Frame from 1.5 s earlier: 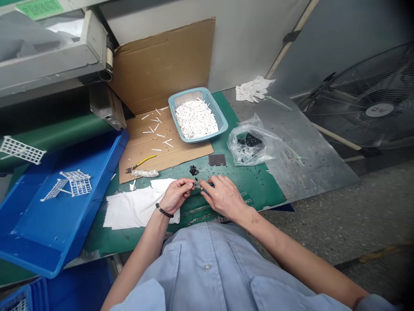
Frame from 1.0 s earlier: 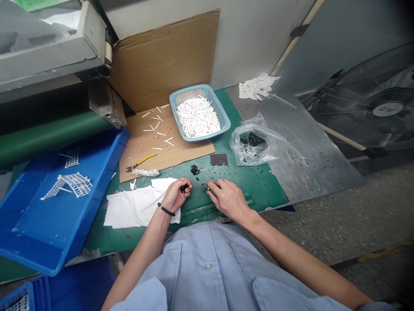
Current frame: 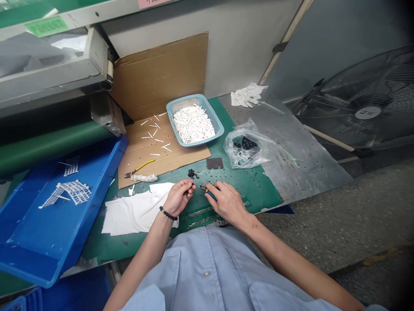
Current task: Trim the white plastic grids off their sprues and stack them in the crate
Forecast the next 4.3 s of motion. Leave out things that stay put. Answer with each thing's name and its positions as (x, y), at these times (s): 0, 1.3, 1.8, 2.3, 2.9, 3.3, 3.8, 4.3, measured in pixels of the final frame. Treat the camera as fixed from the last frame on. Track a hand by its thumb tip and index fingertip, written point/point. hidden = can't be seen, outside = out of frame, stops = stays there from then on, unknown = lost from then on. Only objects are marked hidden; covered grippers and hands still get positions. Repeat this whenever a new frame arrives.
blue-handled cutters: (208, 191) (206, 193) (223, 196) (259, 207) (267, 199) (264, 203) (266, 212) (289, 222)
handful of small black parts: (192, 185) (199, 189) (196, 193) (254, 140) hidden hidden hidden hidden
left hand: (194, 183)/(193, 183) (200, 190)/(199, 188) (201, 187)/(202, 188) (251, 145)/(255, 136) (237, 155)/(236, 155) (240, 157)/(235, 160) (237, 156)/(234, 156) (223, 181)/(221, 183)
right hand: (208, 194)/(206, 186) (209, 196)/(207, 190) (225, 198)/(223, 191) (260, 208)/(258, 201) (267, 199)/(264, 193) (264, 202)/(261, 196) (267, 212)/(263, 204) (284, 220)/(283, 212)

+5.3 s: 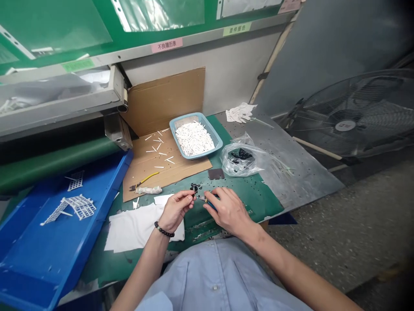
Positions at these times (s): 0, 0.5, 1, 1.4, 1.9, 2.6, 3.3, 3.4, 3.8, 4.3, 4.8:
small black plastic part: hidden hidden hidden hidden hidden hidden hidden hidden (193, 185) (199, 192) (204, 196)
left hand: (193, 197)/(194, 193) (192, 202)/(192, 198) (197, 201)/(196, 198) (191, 187)/(190, 188) (190, 188)/(191, 190) (199, 196)/(199, 198) (201, 198)/(199, 200) (195, 197)/(195, 197) (191, 186)/(191, 189) (201, 192)/(197, 196) (206, 196)/(201, 200)
right hand: (208, 203)/(205, 194) (203, 207)/(201, 198) (207, 207)/(206, 203) (215, 202)/(214, 197) (217, 204)/(217, 199) (209, 203)/(207, 195) (210, 203)/(209, 200) (211, 203)/(210, 199) (214, 201)/(213, 196) (213, 202)/(211, 195) (213, 202)/(212, 199)

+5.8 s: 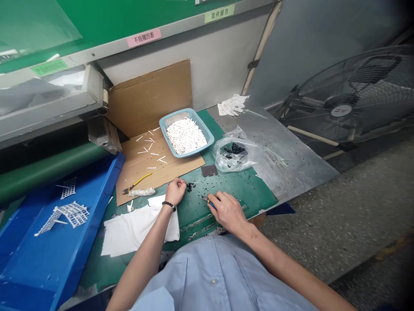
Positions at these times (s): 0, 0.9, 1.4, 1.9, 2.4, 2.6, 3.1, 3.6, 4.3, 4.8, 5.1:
blue-handled cutters: (210, 202) (199, 197) (200, 199) (204, 200) (201, 197) (201, 198) (200, 199) (206, 197) (209, 201) (209, 201) (202, 199)
small black plastic part: hidden hidden hidden (187, 184) (191, 192) (191, 193) (192, 195) hidden hidden hidden hidden
left hand: (184, 184)/(184, 185) (188, 191)/(190, 190) (185, 190)/(187, 191) (186, 186)/(188, 185) (191, 192)/(185, 196) (192, 193)/(186, 197) (191, 196)/(188, 197) (178, 180)/(178, 184) (187, 183)/(190, 183) (188, 184)/(188, 185) (190, 192)/(188, 193)
right hand: (210, 203)/(209, 198) (198, 198)/(198, 192) (200, 201)/(201, 197) (204, 202)/(204, 197) (200, 199)/(200, 192) (200, 200)/(200, 192) (201, 201)/(202, 197) (204, 198)/(205, 194) (208, 202)/(208, 197) (208, 201)/(207, 195) (202, 198)/(201, 191)

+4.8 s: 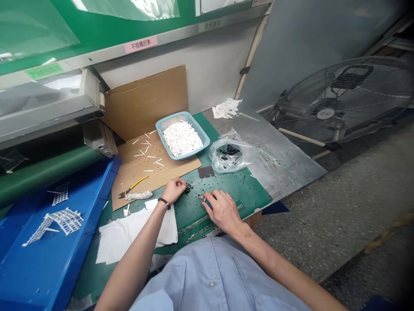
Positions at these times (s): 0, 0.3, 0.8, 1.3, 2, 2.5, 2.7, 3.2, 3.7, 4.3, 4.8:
blue-handled cutters: (206, 201) (200, 199) (198, 200) (198, 201) (217, 205) (211, 205) (209, 205) (204, 203) (203, 203) (209, 203) (210, 204)
small black plastic part: (186, 185) (189, 193) (188, 195) (191, 199) hidden hidden hidden hidden hidden hidden hidden
small black plastic part: hidden hidden hidden hidden (185, 185) (186, 186) (188, 190) (190, 193) (193, 198) hidden hidden
left hand: (186, 186)/(185, 187) (188, 193)/(186, 195) (188, 196)/(186, 198) (191, 199)/(188, 200) (185, 184)/(183, 190) (187, 186)/(185, 189) (188, 189)/(187, 191) (189, 194)/(189, 194) (193, 196)/(192, 197) (182, 187)/(181, 192) (185, 189)/(184, 191)
right hand: (205, 201)/(205, 196) (199, 199)/(198, 192) (197, 201)/(197, 194) (202, 201)/(200, 200) (212, 206)/(208, 199) (210, 210)/(209, 198) (207, 209)/(205, 194) (203, 206)/(201, 191) (204, 206)/(202, 198) (208, 205)/(208, 196) (209, 207)/(209, 197)

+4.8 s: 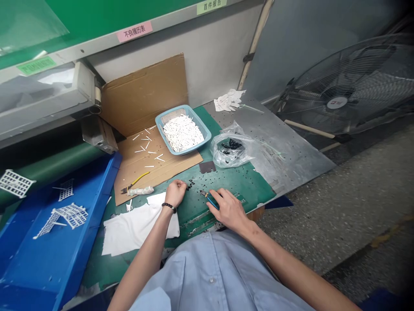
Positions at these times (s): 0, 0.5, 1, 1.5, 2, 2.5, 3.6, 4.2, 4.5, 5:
blue-handled cutters: (211, 200) (204, 197) (203, 197) (203, 199) (212, 197) (211, 198) (213, 197) (208, 197) stops
small black plastic part: (187, 185) (190, 185) (190, 187) (192, 192) hidden hidden hidden hidden hidden hidden
left hand: (186, 185)/(185, 187) (188, 187)/(189, 185) (189, 188)/(189, 186) (192, 192)/(191, 190) unknown
right hand: (210, 202)/(210, 192) (203, 200)/(202, 187) (202, 200)/(201, 187) (202, 201)/(202, 195) (212, 199)/(213, 191) (210, 200)/(210, 190) (214, 200)/(214, 192) (208, 199)/(208, 188) (204, 199)/(203, 186) (206, 200)/(205, 192)

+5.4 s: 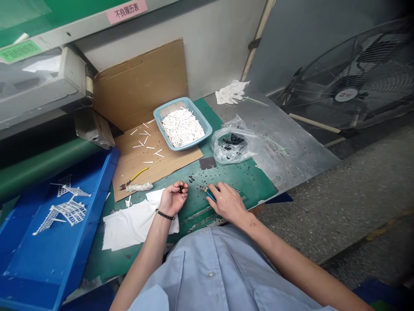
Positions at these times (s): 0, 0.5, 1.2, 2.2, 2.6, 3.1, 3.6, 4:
small black plastic part: hidden (191, 179) (191, 187) hidden hidden hidden hidden hidden
small black plastic part: hidden hidden hidden hidden (191, 176) (180, 179) (187, 182) (187, 184)
left hand: (181, 187)/(182, 185) (191, 181)/(190, 182) (190, 187)/(191, 185) (183, 179)/(184, 185) (190, 179)/(191, 177) (180, 178)/(179, 179) (186, 184)/(187, 182) (186, 184)/(187, 184)

